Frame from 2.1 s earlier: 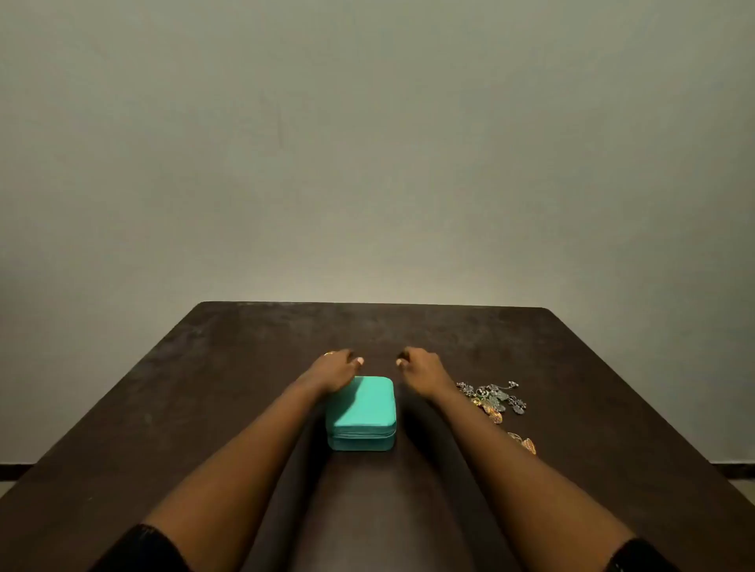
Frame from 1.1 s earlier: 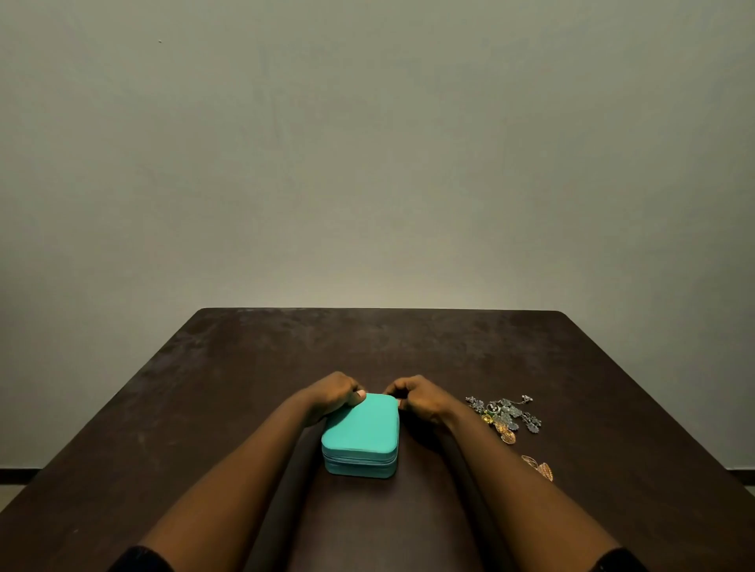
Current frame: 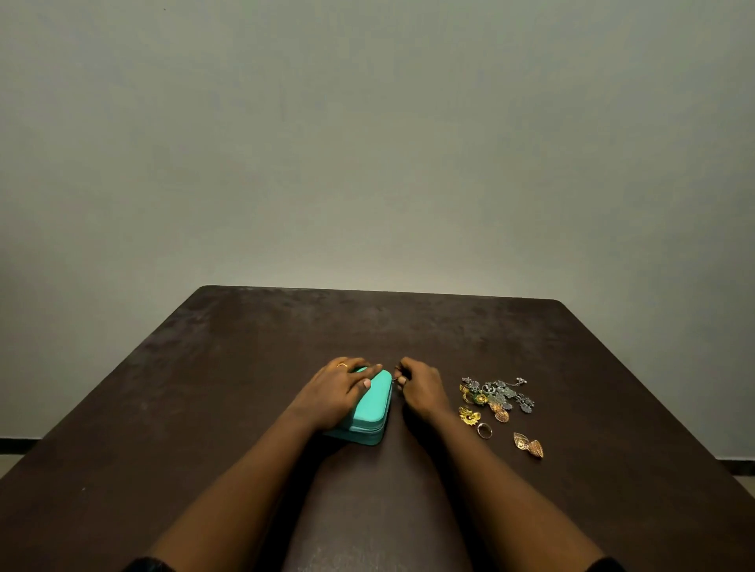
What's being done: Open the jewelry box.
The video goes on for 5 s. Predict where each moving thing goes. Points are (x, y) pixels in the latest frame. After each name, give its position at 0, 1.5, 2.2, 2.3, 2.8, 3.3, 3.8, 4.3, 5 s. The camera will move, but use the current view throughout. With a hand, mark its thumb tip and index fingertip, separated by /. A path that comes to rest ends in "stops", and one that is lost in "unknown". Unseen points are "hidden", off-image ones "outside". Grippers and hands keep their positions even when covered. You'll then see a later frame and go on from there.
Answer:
turquoise jewelry box: (363, 409) (366, 396) (349, 397) stops
left hand: (369, 376)/(382, 357) (368, 374)/(366, 359) (315, 397)/(311, 406) (330, 414)/(316, 416) (337, 423)/(318, 421) (310, 416)/(313, 409) (316, 378)/(316, 369) (331, 362)/(337, 361) (315, 434)/(327, 361)
right hand: (405, 378)/(399, 381) (339, 431)/(339, 424) (353, 432)/(356, 362) (351, 432)/(353, 364) (352, 429)/(353, 364) (353, 432)/(353, 364) (353, 430)/(352, 366) stops

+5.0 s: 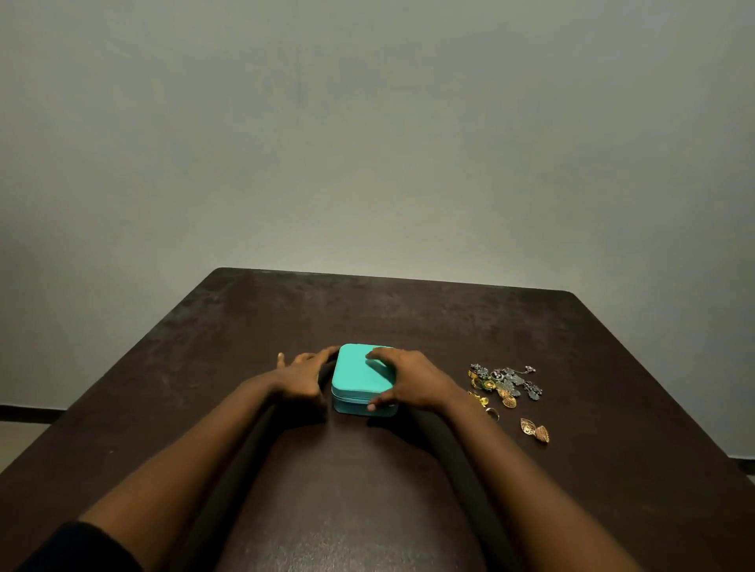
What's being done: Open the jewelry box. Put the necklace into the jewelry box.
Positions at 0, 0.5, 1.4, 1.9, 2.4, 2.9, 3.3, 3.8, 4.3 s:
turquoise jewelry box: (362, 379) (365, 378) (372, 364) stops
left hand: (327, 412)/(339, 343) (356, 415)/(342, 340) (357, 417)/(347, 345) (362, 421)/(348, 348) (359, 332)/(356, 331) (369, 333)/(358, 334) (354, 324)/(353, 328) (358, 306)/(364, 317) (358, 302)/(359, 306)
right hand: (367, 405)/(367, 349) (378, 394)/(376, 346) (400, 323)/(400, 331) (394, 320)/(406, 321) (375, 323)/(374, 321) (387, 330)/(379, 323) (383, 331)/(377, 326) (381, 322)/(379, 318) (367, 303)/(365, 303)

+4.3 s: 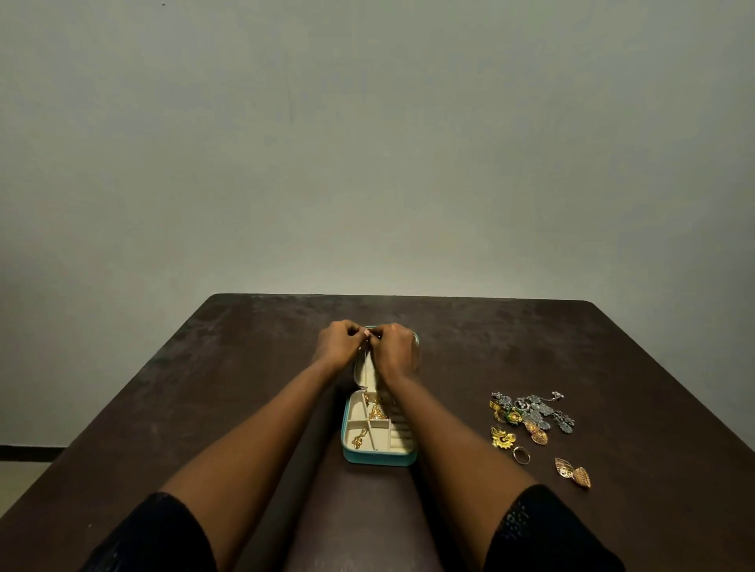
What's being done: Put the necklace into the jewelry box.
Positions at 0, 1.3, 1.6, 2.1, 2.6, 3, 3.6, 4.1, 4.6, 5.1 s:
gold necklace with ring pendant: (367, 368) (376, 336) (384, 323) (449, 353) (499, 388) (497, 404) (478, 395) stops
left hand: (363, 329)/(365, 333) (362, 333)/(372, 332) (360, 340)/(374, 339) (402, 387)/(412, 393) (459, 411)/(452, 420) (462, 441)/(454, 443) (460, 430)/(441, 422) (479, 446)/(457, 445) (477, 453)/(462, 426) (465, 419)/(454, 408)
right hand: (373, 330)/(371, 329) (395, 284)/(395, 285) (402, 264)/(402, 267) (453, 261)/(466, 264) (516, 294)/(519, 294) (497, 328)/(499, 331) (473, 343)/(463, 339) (473, 340)/(458, 340) (474, 339)/(464, 337) (484, 338)/(467, 339)

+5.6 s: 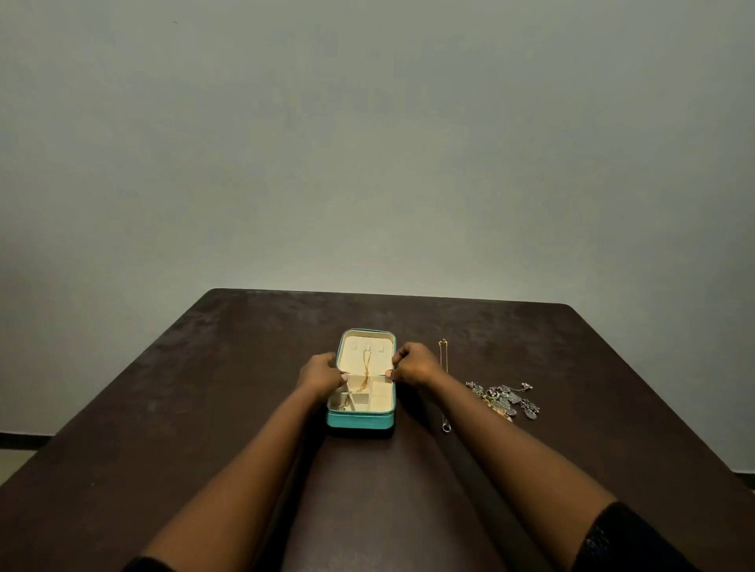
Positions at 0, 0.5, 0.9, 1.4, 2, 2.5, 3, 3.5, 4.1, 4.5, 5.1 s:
turquoise jewelry box: (363, 382) (344, 394) (344, 392) (342, 392) (341, 391) (344, 393) (337, 392) (325, 393) stops
twisted gold chain necklace: (366, 370) (366, 370) (342, 375) (341, 378) (341, 381) (331, 378) (332, 368) (323, 361) (351, 324) (377, 295) (414, 315)
left hand: (341, 380)/(339, 362) (322, 371)/(323, 370) (320, 374)/(313, 372) (319, 374)/(315, 376) (318, 375)/(312, 371) (321, 376)/(315, 370) (317, 371)/(309, 370) (306, 362)/(297, 369) (347, 313)/(361, 310) (346, 346)/(352, 333) (372, 374)/(386, 366)
right hand: (386, 379)/(393, 366) (366, 385)/(364, 375) (349, 348)/(351, 351) (351, 345)/(353, 350) (344, 330)/(346, 335) (325, 333)/(327, 337) (337, 307)/(333, 311) (334, 279)/(327, 275) (351, 258)/(344, 252) (397, 238)/(397, 226) (453, 256)/(453, 243)

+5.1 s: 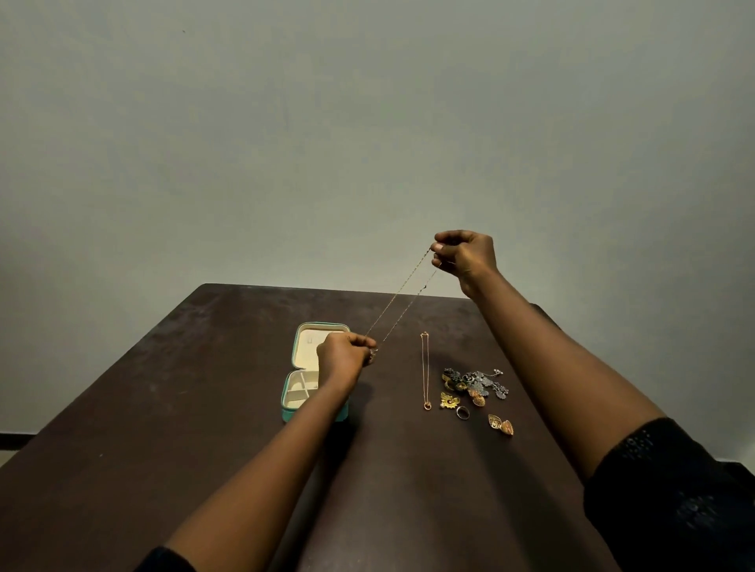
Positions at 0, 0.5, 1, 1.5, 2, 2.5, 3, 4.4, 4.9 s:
twisted gold chain necklace: (401, 303) (414, 331) (410, 350) (405, 355) (400, 354) (402, 356) (414, 355) (405, 374) (405, 374)
left hand: (363, 357)/(375, 349) (376, 371)/(374, 365) (398, 378)/(397, 376) (406, 395)/(397, 394) (389, 386)/(392, 391) (402, 392)/(405, 389) (415, 392)/(415, 390) (295, 359)/(291, 348) (299, 362)/(298, 351)
right hand: (436, 253)/(435, 241) (446, 292)/(438, 286) (420, 323)/(416, 321) (411, 332)/(407, 328) (414, 327)/(407, 326) (409, 330)/(407, 327) (412, 326)/(411, 325) (327, 380)/(319, 378) (318, 386)/(314, 378)

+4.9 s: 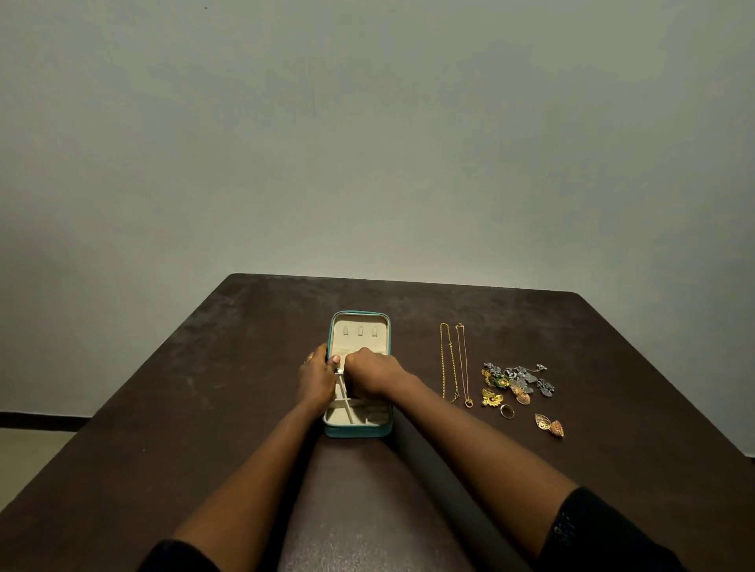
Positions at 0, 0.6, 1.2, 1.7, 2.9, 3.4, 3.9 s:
thin beaded gold necklace: (354, 381) (355, 379) (366, 349) (373, 333) (402, 349) (410, 349) (389, 366)
left hand: (333, 356)/(331, 344) (340, 355)/(342, 344) (367, 347)/(364, 331) (367, 325)/(380, 328) (358, 316)/(359, 311) (373, 307)/(382, 326) (407, 297)/(409, 316)
right hand: (354, 381)/(349, 372) (355, 354)/(350, 354) (373, 322)/(365, 328) (397, 307)/(388, 306) (412, 351)/(412, 347) (422, 330)/(425, 328) (429, 341)/(420, 325)

